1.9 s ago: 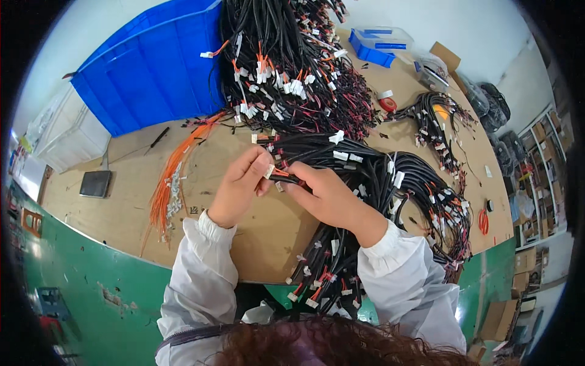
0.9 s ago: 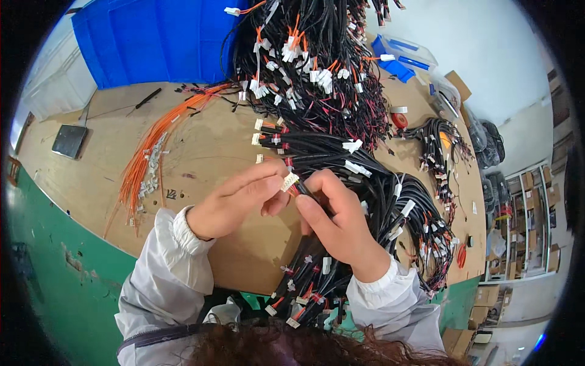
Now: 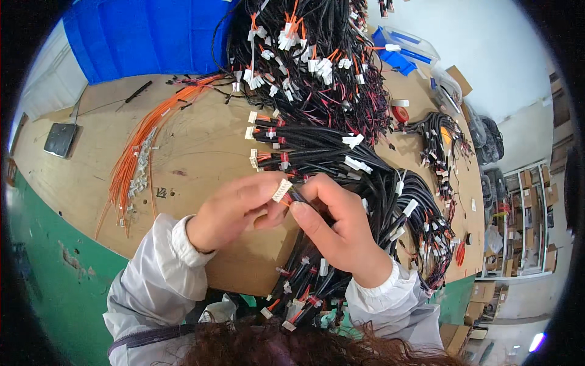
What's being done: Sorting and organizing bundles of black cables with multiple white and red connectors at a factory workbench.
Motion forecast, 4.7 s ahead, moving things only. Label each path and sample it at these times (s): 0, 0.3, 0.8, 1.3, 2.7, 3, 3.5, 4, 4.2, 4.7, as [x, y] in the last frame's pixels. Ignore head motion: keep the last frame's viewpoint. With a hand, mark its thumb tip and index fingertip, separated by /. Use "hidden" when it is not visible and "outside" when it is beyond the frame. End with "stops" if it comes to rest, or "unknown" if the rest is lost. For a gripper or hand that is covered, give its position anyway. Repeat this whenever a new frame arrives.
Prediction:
black cable with white connectors: [298, 197] [299, 201] [293, 196] [300, 173] [311, 213] [293, 221] [305, 234] hidden hidden hidden
black cable with white connectors: hidden hidden hidden hidden hidden hidden hidden [286, 195] [291, 193] [304, 173]
left hand: [270, 180]/[285, 205] [277, 184]/[280, 213] [285, 208]/[285, 194] [233, 138]/[233, 173] [263, 206]/[271, 208] [281, 204]/[282, 200] [290, 222]/[294, 209] [324, 264]/[325, 224] [315, 269]/[319, 233] [299, 156]/[295, 160]
right hand: [293, 210]/[301, 210] [290, 215]/[298, 207] [288, 208]/[298, 201] [330, 198]/[338, 175] [333, 199]/[340, 191] [323, 215]/[332, 213] [335, 224]/[339, 222] [303, 198]/[302, 190] [298, 193]/[299, 180] [318, 176]/[320, 178]

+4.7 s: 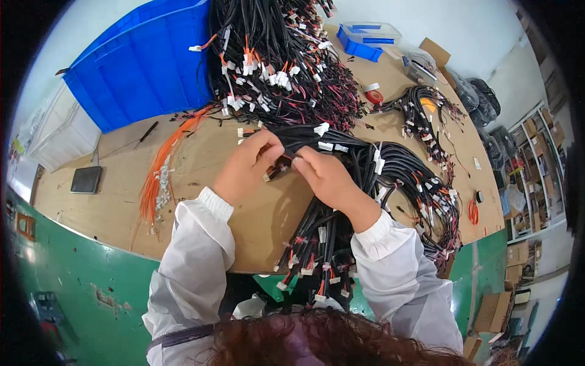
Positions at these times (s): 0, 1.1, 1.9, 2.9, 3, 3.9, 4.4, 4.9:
black cable with white connectors: [285, 162] [297, 169] [296, 167] [292, 167] [292, 152] [296, 167] [278, 190] [309, 220]
left hand: [277, 149]/[276, 154] [276, 152]/[282, 178] [275, 151]/[278, 181] [282, 153]/[277, 162] [268, 144]/[270, 157] [256, 163]/[261, 170] [264, 184]/[273, 187] [285, 203]/[283, 200]
right hand: [297, 162]/[301, 164] [301, 171]/[305, 183] [300, 173]/[303, 181] [287, 181]/[292, 155] [305, 179]/[310, 141] [320, 171]/[314, 159] [302, 195]/[294, 182] [328, 262]/[327, 246]

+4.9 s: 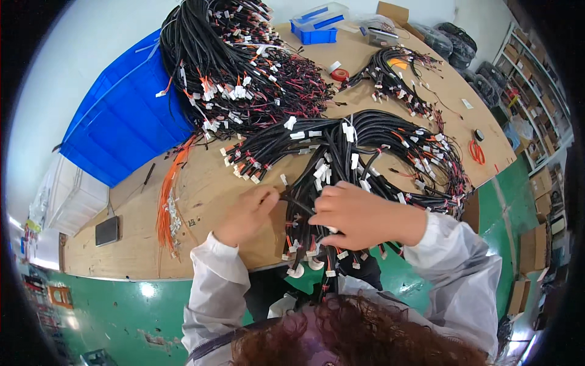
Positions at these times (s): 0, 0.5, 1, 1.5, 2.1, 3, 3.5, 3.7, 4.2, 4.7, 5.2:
black cable with white connectors: hidden hidden [262, 173] [260, 181] [257, 182] [268, 175] [267, 175] [267, 176] [275, 175] [260, 168] [263, 141]
left hand: [277, 197]/[277, 195] [327, 226]/[302, 195] [295, 218]/[295, 200] [239, 163]/[243, 159] [240, 158]/[247, 167] [242, 162]/[256, 180] [243, 164]/[255, 182] [242, 164]/[256, 179] [250, 169]/[265, 187] [238, 161]/[246, 174] [216, 153]/[225, 167]
right hand: [326, 239]/[321, 224] [265, 155]/[262, 151] [265, 157]/[259, 152] [271, 172]/[253, 156] [267, 183]/[254, 167] [266, 178]/[272, 178] [265, 180]/[266, 177] [266, 181]/[267, 178] [265, 184]/[267, 180] [271, 178]/[265, 157] [297, 131]/[298, 124]

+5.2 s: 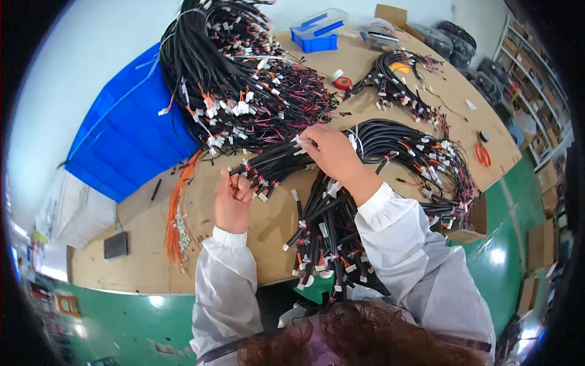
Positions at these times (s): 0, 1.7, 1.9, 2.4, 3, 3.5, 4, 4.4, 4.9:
black cable with white connectors: [270, 157] [314, 197] hidden hidden hidden hidden hidden hidden hidden
black cable with white connectors: hidden hidden hidden [268, 165] [280, 145] [265, 165] [263, 182] stops
left hand: [223, 170]/[233, 184] [317, 232]/[308, 193] [326, 229]/[315, 190] [304, 210]/[308, 193] [262, 153]/[269, 146] [230, 167]/[243, 175] [238, 175]/[256, 185] [239, 179]/[257, 187] [240, 178]/[259, 190]
right hand: [304, 146]/[305, 139] [319, 170]/[324, 158] [281, 169]/[277, 158] [283, 169]/[286, 155] [295, 134]/[302, 129] [274, 170]/[286, 168] [272, 192]/[262, 174] stops

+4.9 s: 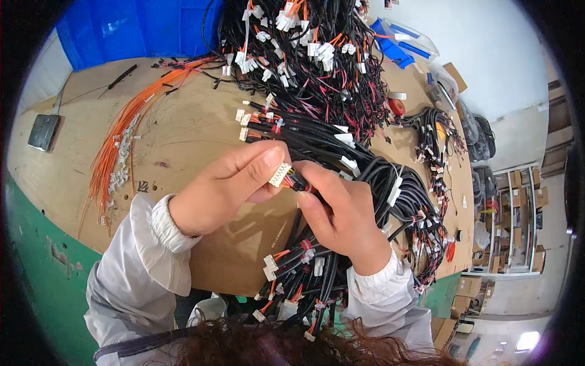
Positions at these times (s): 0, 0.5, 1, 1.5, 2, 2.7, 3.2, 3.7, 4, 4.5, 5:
black cable with white connectors: [298, 181] [302, 184] [298, 176] [302, 141] [311, 142] [300, 151] [325, 210] [332, 224] [340, 228] hidden hidden
left hand: [273, 149]/[284, 181] [273, 147]/[286, 179] [286, 172]/[279, 187] [248, 112]/[247, 145] [245, 111]/[240, 142] [237, 114]/[236, 144] [258, 204]/[265, 193] [290, 263]/[312, 212] [302, 264]/[324, 212] [312, 263]/[326, 213] [291, 162]/[296, 142]
right hand: [298, 195]/[298, 166] [294, 195]/[299, 164] [295, 188]/[298, 170] [334, 165]/[350, 141] [349, 157]/[360, 149] [345, 181]/[356, 172] [366, 185]/[373, 167] [359, 206]/[358, 199] [393, 197]/[381, 193] [303, 138]/[306, 124] [310, 147]/[316, 132]

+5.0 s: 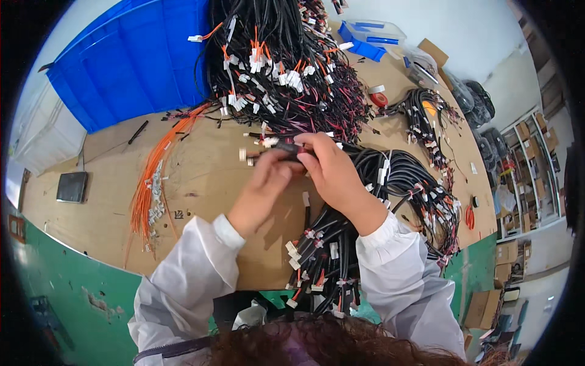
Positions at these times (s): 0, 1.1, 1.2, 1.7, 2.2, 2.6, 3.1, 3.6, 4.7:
black cable with white connectors: [287, 149] [291, 176] [291, 176] [291, 177] [286, 176] [292, 177] [285, 173] [298, 154] [290, 162]
left hand: [289, 172]/[291, 156] [264, 161]/[284, 176] [261, 161]/[282, 174] [266, 166]/[283, 178] [267, 168]/[279, 179] [270, 169]/[280, 177] [276, 167]/[274, 175] [244, 141]/[250, 163] [244, 153]/[249, 159]
right hand: [299, 157]/[301, 144] [296, 182]/[297, 180] [295, 182]/[298, 181] [295, 183]/[302, 183] [295, 183]/[300, 184] [289, 184]/[296, 182] [289, 182]/[295, 171] [329, 166]/[336, 159] [330, 180]/[337, 172]

